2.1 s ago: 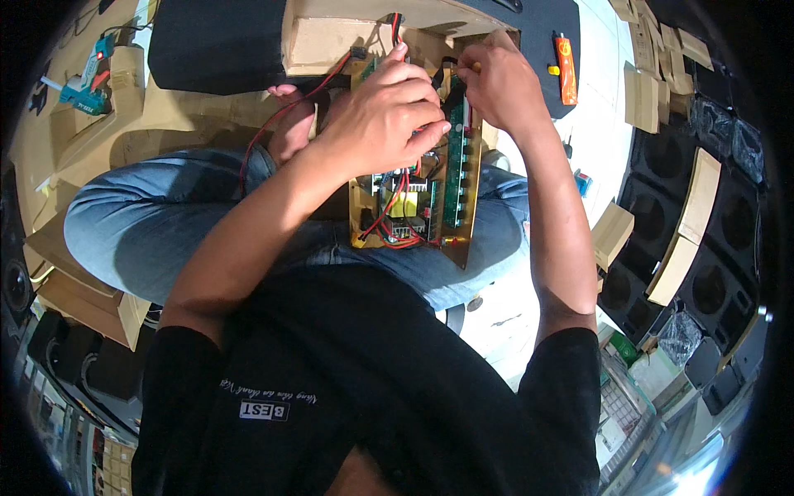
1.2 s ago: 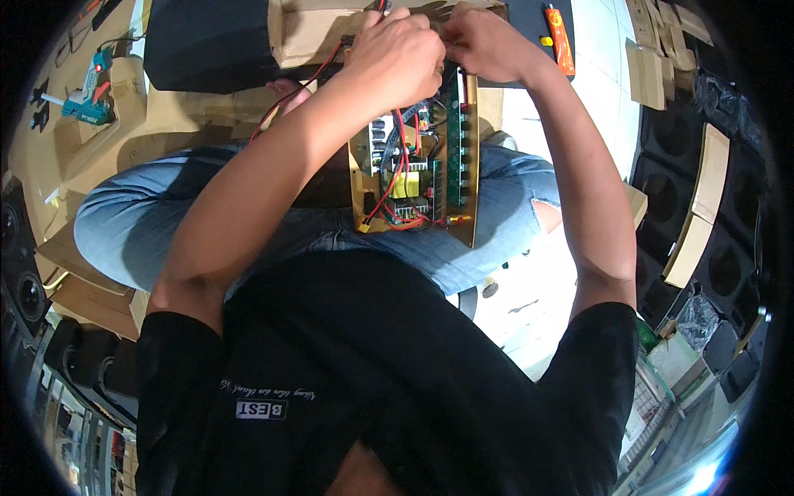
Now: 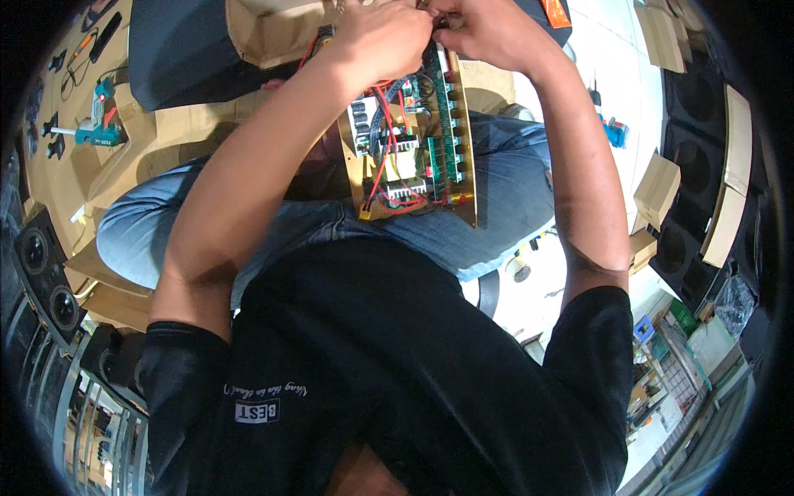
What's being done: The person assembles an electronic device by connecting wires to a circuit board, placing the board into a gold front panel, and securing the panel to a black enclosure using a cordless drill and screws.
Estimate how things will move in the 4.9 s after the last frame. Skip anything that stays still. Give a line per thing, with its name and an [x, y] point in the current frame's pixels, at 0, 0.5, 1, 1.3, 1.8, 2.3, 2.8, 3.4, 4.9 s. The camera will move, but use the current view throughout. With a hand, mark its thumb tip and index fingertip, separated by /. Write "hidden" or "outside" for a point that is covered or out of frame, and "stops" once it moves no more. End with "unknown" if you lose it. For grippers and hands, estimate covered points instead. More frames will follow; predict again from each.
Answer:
amplifier board assembly with gold panel: [408, 128] [404, 126] [406, 127] [406, 128] [406, 124] [407, 127] [402, 124] [411, 122] [422, 119]
red-black speaker wire bundle: [382, 83] [380, 77] [383, 78] [385, 79] [388, 80] [391, 76] [391, 78] [423, 45] [435, 27]
left hand: [405, 41]/[401, 31] [412, 46]/[403, 36] [413, 39]/[408, 27] [419, 41]/[413, 22] [416, 36]/[412, 32] [405, 31]/[397, 27] [405, 38]/[395, 33] [319, 99]/[308, 63] [324, 106]/[317, 80]
right hand: [445, 32]/[444, 20] [443, 28]/[437, 10] [438, 15]/[427, 12] [434, 12]/[436, 11] [433, 20]/[439, 18] [430, 32]/[433, 25] [428, 25]/[415, 18] [443, 55]/[440, 44] [452, 20]/[452, 11]

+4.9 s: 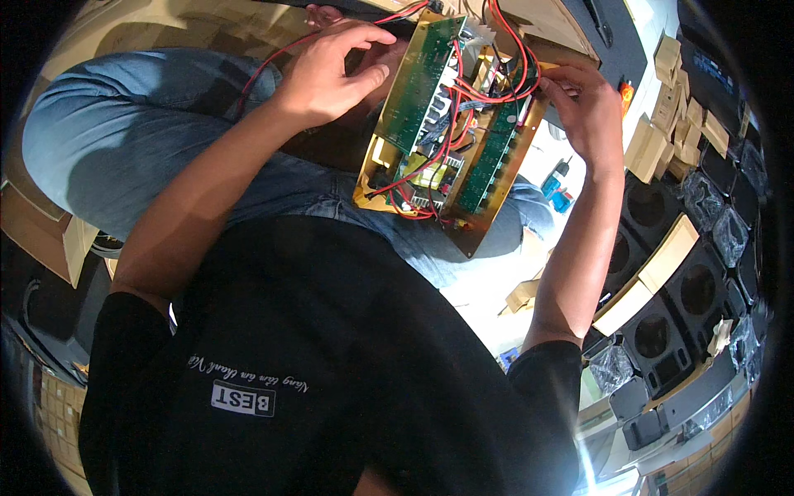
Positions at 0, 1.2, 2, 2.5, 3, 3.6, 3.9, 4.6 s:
red-black speaker wire bundle: [525, 72] [520, 69] [522, 69] [523, 67] [524, 67] [525, 81] [513, 83] [511, 85]
left hand: [378, 67]/[392, 39] [383, 74]/[396, 44] [382, 74]/[396, 46] [383, 73]/[395, 44] [377, 74]/[387, 47] [517, 71]/[514, 50] [513, 58]/[502, 41] [516, 54]/[502, 41]
right hand: [546, 80]/[548, 71] [520, 78]/[520, 57] [521, 87]/[514, 65] [518, 76]/[510, 56] [522, 80]/[511, 62] [532, 63]/[526, 47] [518, 59]/[517, 48] [510, 83]/[516, 72]

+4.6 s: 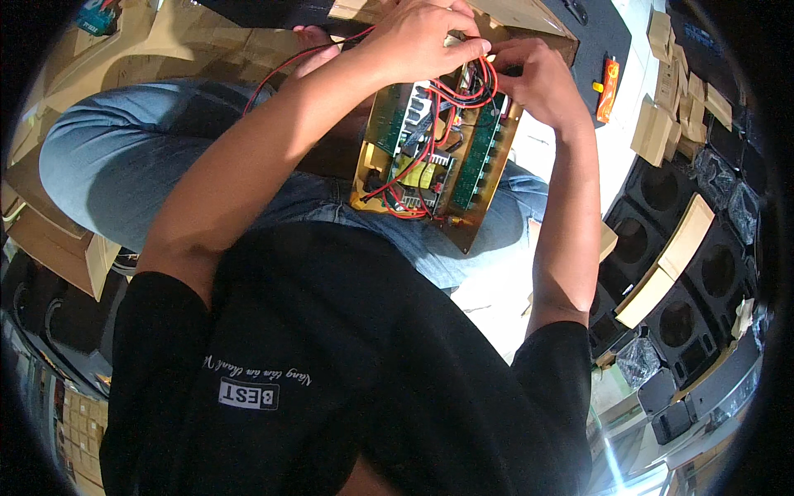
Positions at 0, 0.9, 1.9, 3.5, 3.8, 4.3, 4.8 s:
red-black speaker wire bundle: [489, 77] [483, 78] [467, 87] [472, 98] [469, 108] [460, 4] [462, 12]
left hand: [486, 45]/[472, 34] [477, 44]/[470, 37] [470, 68]/[455, 58] [482, 69]/[479, 59] [491, 76]/[467, 66] [491, 103]/[474, 84] [497, 107]/[483, 72]
right hand: [489, 75]/[494, 64] [494, 75]/[488, 63] [491, 95]/[498, 80] [490, 103]/[492, 97] [496, 112]/[494, 93] [524, 132]/[513, 87] [520, 108]/[506, 80]

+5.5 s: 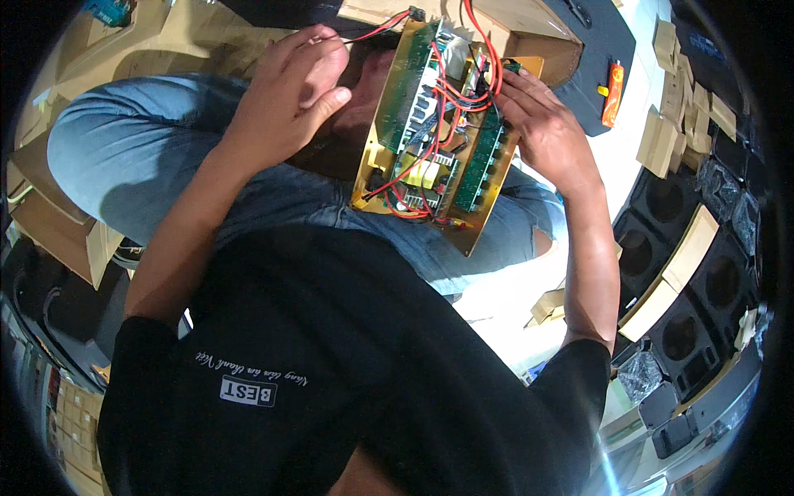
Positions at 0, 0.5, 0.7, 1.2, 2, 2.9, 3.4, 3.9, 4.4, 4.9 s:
amplifier board assembly with gold panel: [447, 136] [446, 132] [449, 134] [449, 134] [448, 134] [452, 117] stops
long red-black cable with yellow connector: [366, 35] [366, 35] [366, 35] [366, 35] [275, 78] [370, 129] [436, 154] [403, 131] [378, 153] [373, 139]
short red-black lead with yellow connector: [363, 200] [363, 200] [363, 200] [363, 200] [363, 200] [363, 200] [396, 200] [450, 203] [423, 168] [411, 147]
left hand: [346, 94]/[342, 44] [348, 90]/[348, 52] [345, 84]/[346, 47] [344, 85]/[347, 48] [259, 88]/[276, 80] [322, 140]/[330, 121] [394, 140]/[396, 130] [377, 142]/[374, 124] [363, 160]/[373, 137] [354, 144]/[367, 125]
right hand: [521, 121]/[499, 90] [542, 87]/[509, 44] [543, 85]/[516, 57] [545, 92]/[505, 72] [539, 93]/[515, 70] [501, 172]/[495, 154] [377, 210]/[368, 196] [442, 209]/[435, 172] [429, 172]/[435, 151] [421, 155]/[429, 140]

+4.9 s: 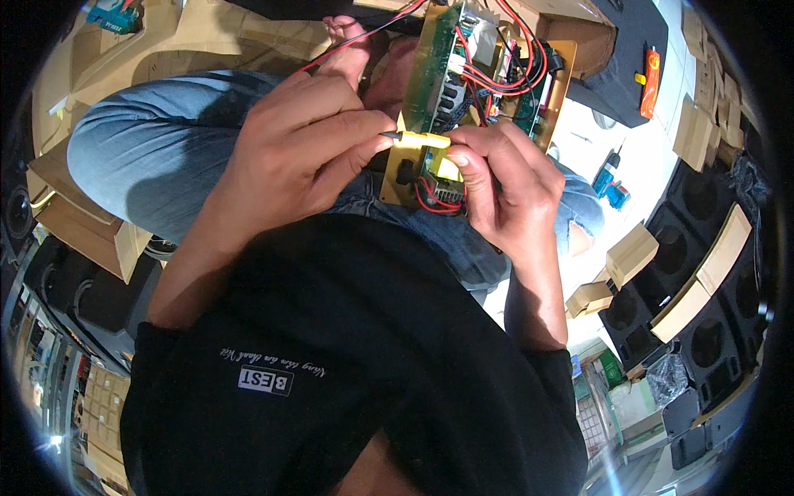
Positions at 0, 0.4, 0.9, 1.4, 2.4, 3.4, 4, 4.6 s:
amplifier board assembly with gold panel: [479, 105] [479, 105] [479, 105] [479, 105] [483, 130] [476, 126] [437, 122] [418, 105]
long red-black cable with yellow connector: [395, 135] [398, 135] [400, 136] [564, 51] [490, 80] [477, 79] [461, 75] [459, 40]
short red-black lead with yellow connector: [438, 141] [438, 146] [427, 147] [565, 103] hidden [517, 103] [500, 89] [506, 64]
left hand: [376, 140]/[388, 120] [385, 138]/[387, 121] [380, 136]/[393, 129] [348, 55]/outside [459, 70]/[511, 47] [462, 91]/[481, 71] [427, 61]/[445, 51] [435, 36]/outside
right hand: [448, 150]/[456, 133] [439, 154]/[447, 134] [428, 157]/[433, 139] [554, 106]/[566, 98] [491, 93]/[507, 97] [521, 214]/[504, 155] [508, 175]/[500, 147] [493, 158]/[496, 129]

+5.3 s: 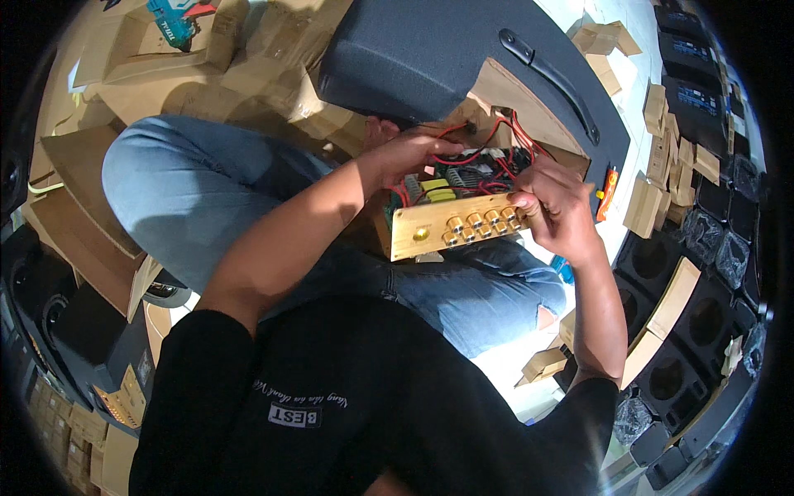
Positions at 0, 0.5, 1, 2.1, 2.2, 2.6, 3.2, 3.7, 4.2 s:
amplifier board assembly with gold panel: [462, 198] [479, 185] [478, 178] [465, 205] [463, 204] [471, 202] [461, 200] [468, 201] [466, 198]
long red-black cable with yellow connector: [465, 159] [460, 133] [466, 120] [436, 143] [433, 142] [449, 139] [428, 136] [429, 137] hidden
short red-black lead with yellow connector: [533, 174] [544, 158] [545, 153] [550, 161] [549, 158] [559, 162] [543, 173] [553, 172] [552, 157]
left hand: [462, 147]/[472, 150] [418, 158]/[411, 165] [377, 182]/[382, 171] [365, 210]/[361, 196] [368, 207]/[364, 195] [370, 201]/[366, 190] [370, 201]/[363, 189] [368, 214]/[360, 191] [366, 206]/[357, 182]
right hand: [511, 196]/[526, 197] [532, 167]/[546, 173] [532, 157]/[548, 158] [537, 151]/[550, 156] [537, 150]/[551, 154] [544, 154]/[557, 162] [520, 156]/[538, 160] [543, 152]/[554, 165] [541, 138]/[552, 155]

